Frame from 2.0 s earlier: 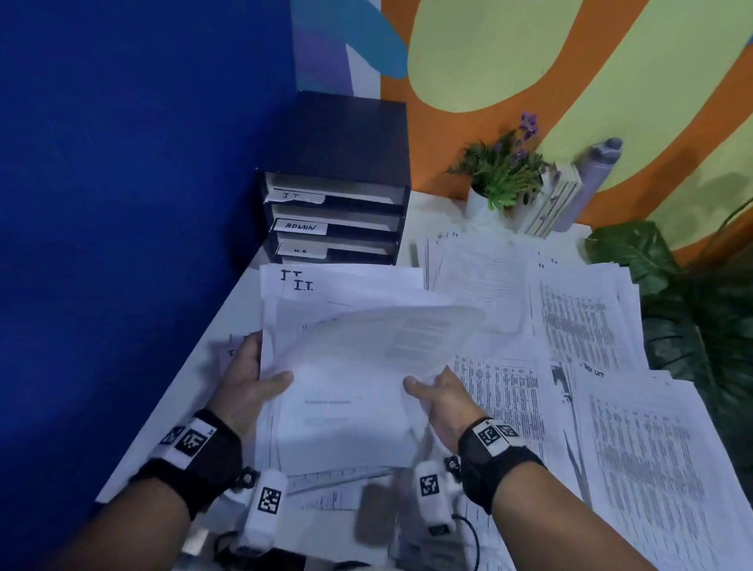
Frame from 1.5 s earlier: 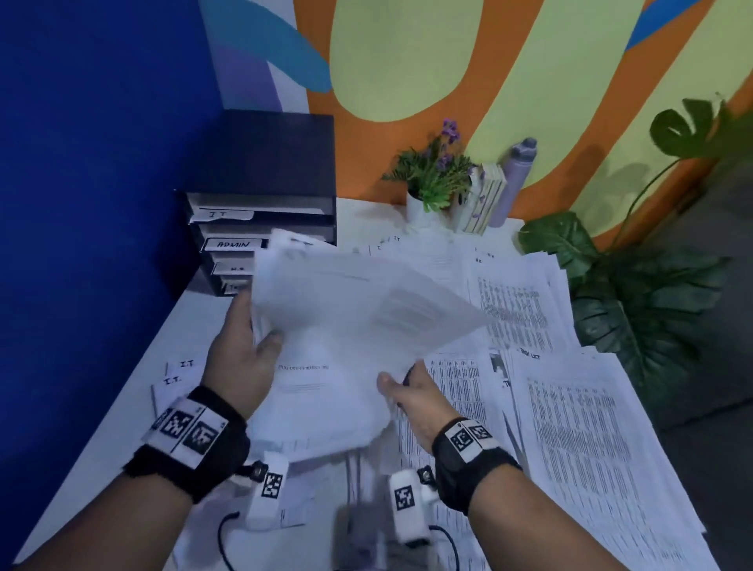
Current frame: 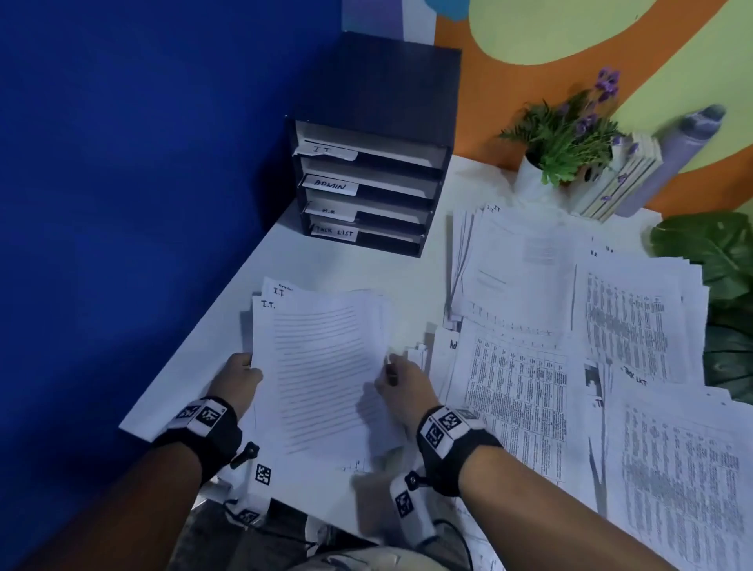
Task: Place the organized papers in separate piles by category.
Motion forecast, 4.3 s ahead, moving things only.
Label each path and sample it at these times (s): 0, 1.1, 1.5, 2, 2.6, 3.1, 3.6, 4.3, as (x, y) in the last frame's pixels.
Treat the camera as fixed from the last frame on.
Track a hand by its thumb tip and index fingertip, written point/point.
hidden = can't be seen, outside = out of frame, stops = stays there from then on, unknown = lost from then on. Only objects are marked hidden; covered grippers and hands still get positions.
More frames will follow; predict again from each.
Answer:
I.T. sheet with paragraph text: (324, 377) (319, 372) (363, 361) (353, 373) (360, 377) (363, 381) (375, 385) (386, 389)
left hand: (258, 377)/(260, 363) (263, 374)/(251, 371) (246, 381)/(228, 373) (252, 352)/(244, 341) (262, 369)/(257, 360) (272, 363)/(266, 356) (283, 353)/(249, 316) (306, 384)/(300, 356)
right hand: (381, 378)/(382, 377) (389, 373)/(389, 360) (436, 368)/(433, 349) (411, 376)/(407, 360) (419, 374)/(413, 358) (417, 378)/(414, 355) (427, 380)/(423, 354) (436, 375)/(437, 358)

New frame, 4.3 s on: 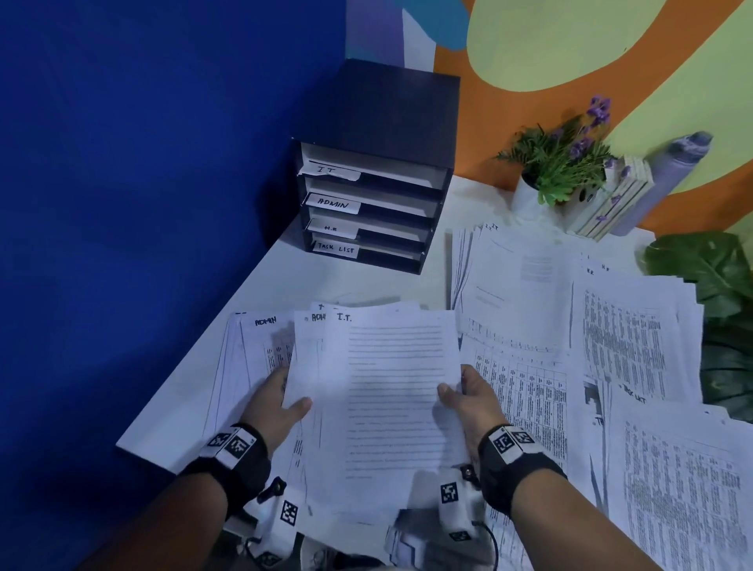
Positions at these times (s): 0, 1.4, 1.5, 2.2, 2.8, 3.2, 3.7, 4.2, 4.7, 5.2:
I.T. sheet with paragraph text: (391, 406) (545, 290) (538, 296) (545, 292) stops
ADMIN sheet with table: hidden (394, 356) (401, 357) (465, 379) (461, 428) (456, 424) (451, 437) (465, 475) (554, 456) (549, 466)
TASK LIST sheet with table: hidden hidden hidden hidden hidden hidden hidden (353, 307) (389, 303) (498, 440)
bunch of I.T. table sheets: hidden (308, 267) (320, 265) (346, 332) (332, 343) (345, 360) (339, 335) (253, 252) (274, 250) (403, 337)
left hand: (308, 401)/(303, 372) (321, 351)/(314, 339) (326, 351)/(319, 339) (343, 348)/(334, 341) (335, 377)/(328, 367) (356, 398)/(342, 381) (348, 371)/(335, 360) (302, 309)/(288, 307) (337, 297)/(324, 304) (434, 389)/(424, 375)
right hand: (437, 392)/(438, 375) (599, 294)/(616, 264) (588, 298)/(618, 255) (497, 383)/(495, 377) (500, 430)/(500, 407) (496, 434)/(502, 415) (492, 431)/(491, 427) (512, 434)/(499, 411) (591, 454)/(569, 437) (559, 413)/(553, 407)

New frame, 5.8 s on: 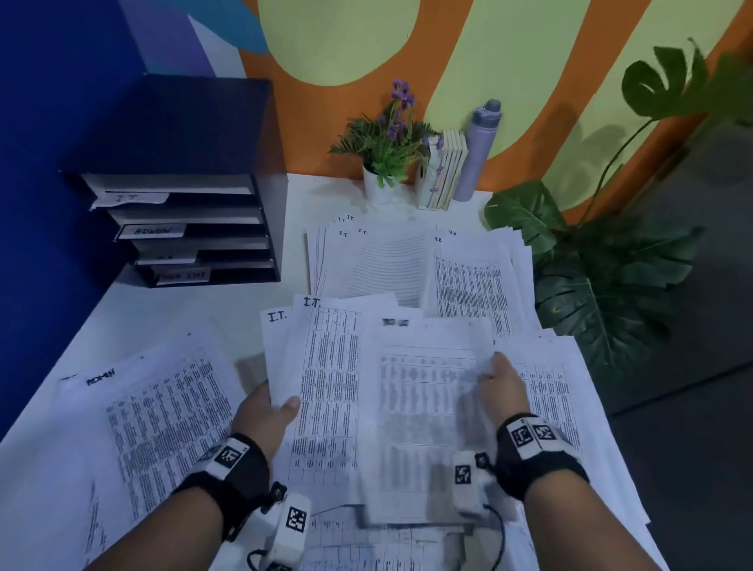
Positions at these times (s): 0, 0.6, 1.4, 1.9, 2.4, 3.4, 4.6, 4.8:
TASK LIST sheet with table: (426, 418) (517, 410) stops
bunch of I.T. table sheets: (320, 394) (332, 356) (372, 265) stops
small bunch of ADMIN sheets: (159, 430) (159, 430) (198, 445) (228, 435) (233, 417) (235, 427) (243, 430) (234, 433)
left hand: (293, 397)/(292, 383) (276, 368)/(278, 351) (160, 474)/(63, 449) (123, 472)/(110, 457) (105, 461)/(104, 453) (78, 446)/(79, 443) (108, 449)/(97, 443) (85, 442)/(93, 447)
right hand: (486, 378)/(476, 365) (376, 375)/(387, 339) (345, 314)/(335, 298) (256, 402)/(264, 380) (266, 399)/(266, 396) (261, 410)/(246, 396) (272, 405)/(269, 398) (276, 410)/(264, 392)

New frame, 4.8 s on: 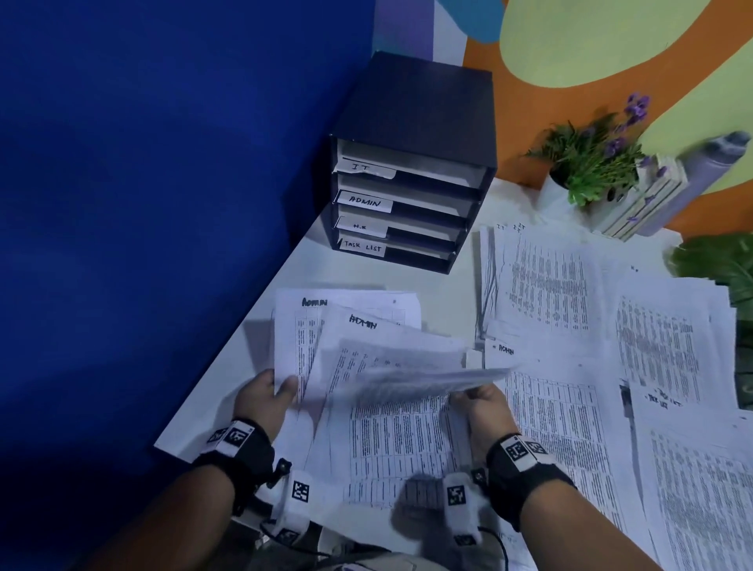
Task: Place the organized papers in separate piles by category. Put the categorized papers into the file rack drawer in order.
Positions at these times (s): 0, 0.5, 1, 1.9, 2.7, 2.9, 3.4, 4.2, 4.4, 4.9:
small bunch of ADMIN sheets: (388, 406) (379, 410) (374, 405) (489, 366) (647, 381) (530, 429) (535, 503) (535, 503) (535, 503) hidden
blank sheet marked I.T.: hidden (280, 337) (280, 337) (384, 320) (383, 311) (386, 319) (496, 378) (490, 331) (547, 295) (537, 294)
thick stack of ADMIN papers: (562, 441) (562, 441) (562, 441) (562, 441) (562, 441) (562, 441) (562, 441) (562, 441) (562, 441) (623, 476)
left hand: (293, 375)/(295, 381) (303, 378)/(306, 389) (317, 369)/(316, 364) (330, 350)/(369, 307) (363, 334)/(338, 296) (371, 344)/(339, 314) (491, 362)/(487, 334) (494, 324)/(494, 292) (474, 383)/(432, 364) (515, 446)/(488, 430)
right hand: (451, 402)/(443, 381) (443, 397)/(443, 390) (436, 387)/(439, 362) (572, 377)/(570, 373) (747, 431)/(749, 424) (624, 447)/(635, 409) (569, 414)/(575, 407) (560, 384)/(566, 334) (619, 331)/(613, 309) (571, 387)/(570, 353)

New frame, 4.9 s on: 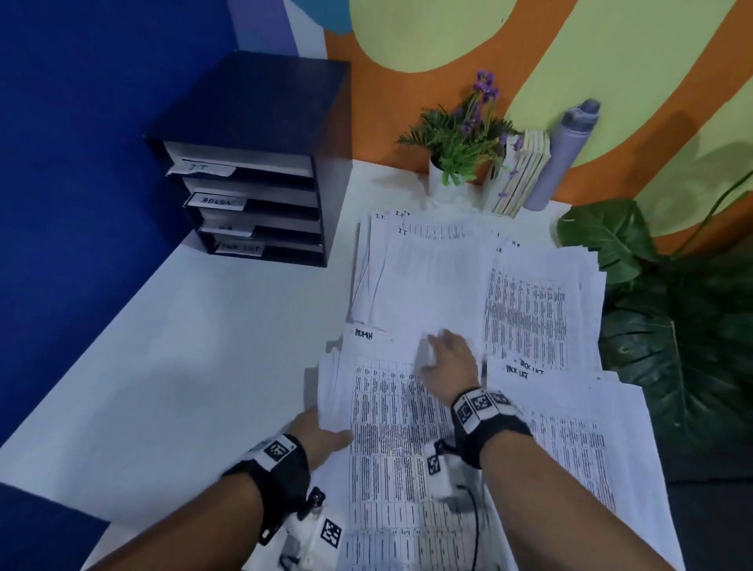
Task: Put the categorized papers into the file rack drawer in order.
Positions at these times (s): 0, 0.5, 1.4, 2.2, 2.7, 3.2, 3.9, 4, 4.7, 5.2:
thick stack of ADMIN papers: (394, 447) (244, 389) (116, 291) (90, 291) (129, 294) (142, 260) (131, 280) (133, 279) (190, 286) (199, 312)
left hand: (356, 430)/(340, 417) (194, 387)/(195, 367) (128, 302)/(91, 263) (51, 223)/(44, 222) (68, 235)/(55, 216) (93, 242)/(98, 239) (64, 207)/(58, 213) (67, 218)/(60, 207) (149, 274)/(147, 269) (147, 292)/(144, 275)
right hand: (425, 366)/(430, 332) (313, 386)/(361, 338) (227, 299)/(226, 225) (184, 339)/(178, 298) (208, 299)/(223, 277) (219, 284)/(225, 251) (195, 293)/(201, 232) (198, 283)/(200, 225) (223, 293)/(237, 259) (244, 275)/(251, 260)

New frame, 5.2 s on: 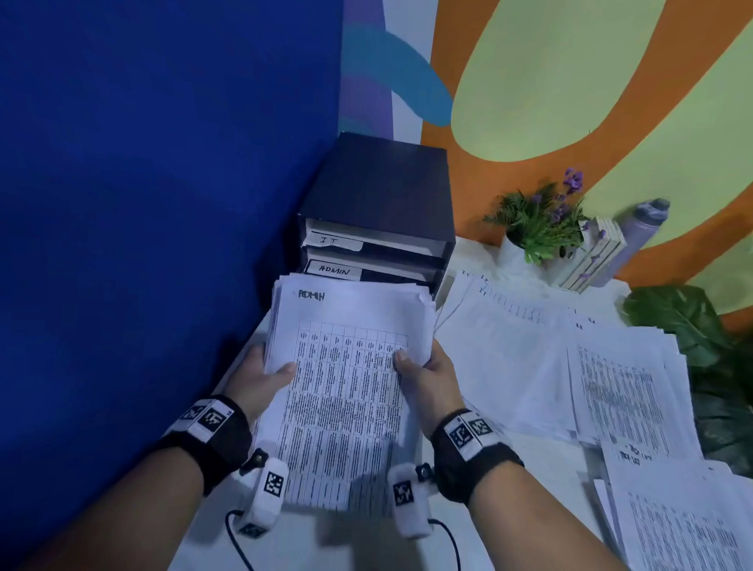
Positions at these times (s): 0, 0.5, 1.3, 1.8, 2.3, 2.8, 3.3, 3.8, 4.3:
thick stack of ADMIN papers: (347, 389) (358, 342) (365, 287) (370, 269) stops
thick stack of TASK LIST papers: (682, 518) (682, 518) (682, 518) (682, 518) (682, 518) outside outside (536, 533) (461, 400)
left hand: (295, 365)/(288, 347) (302, 371)/(304, 359) (312, 287)/(313, 282) (330, 278)/(326, 259) (396, 408)/(390, 383) (511, 532)/(494, 504) outside (451, 514)/(433, 495) (386, 392)/(364, 368)
right hand: (397, 355)/(399, 339) (403, 311)/(424, 305) (408, 310)/(413, 313) (405, 305)/(402, 291) (605, 463)/(601, 446) outside outside (579, 533)/(574, 496) (497, 399)/(535, 345)

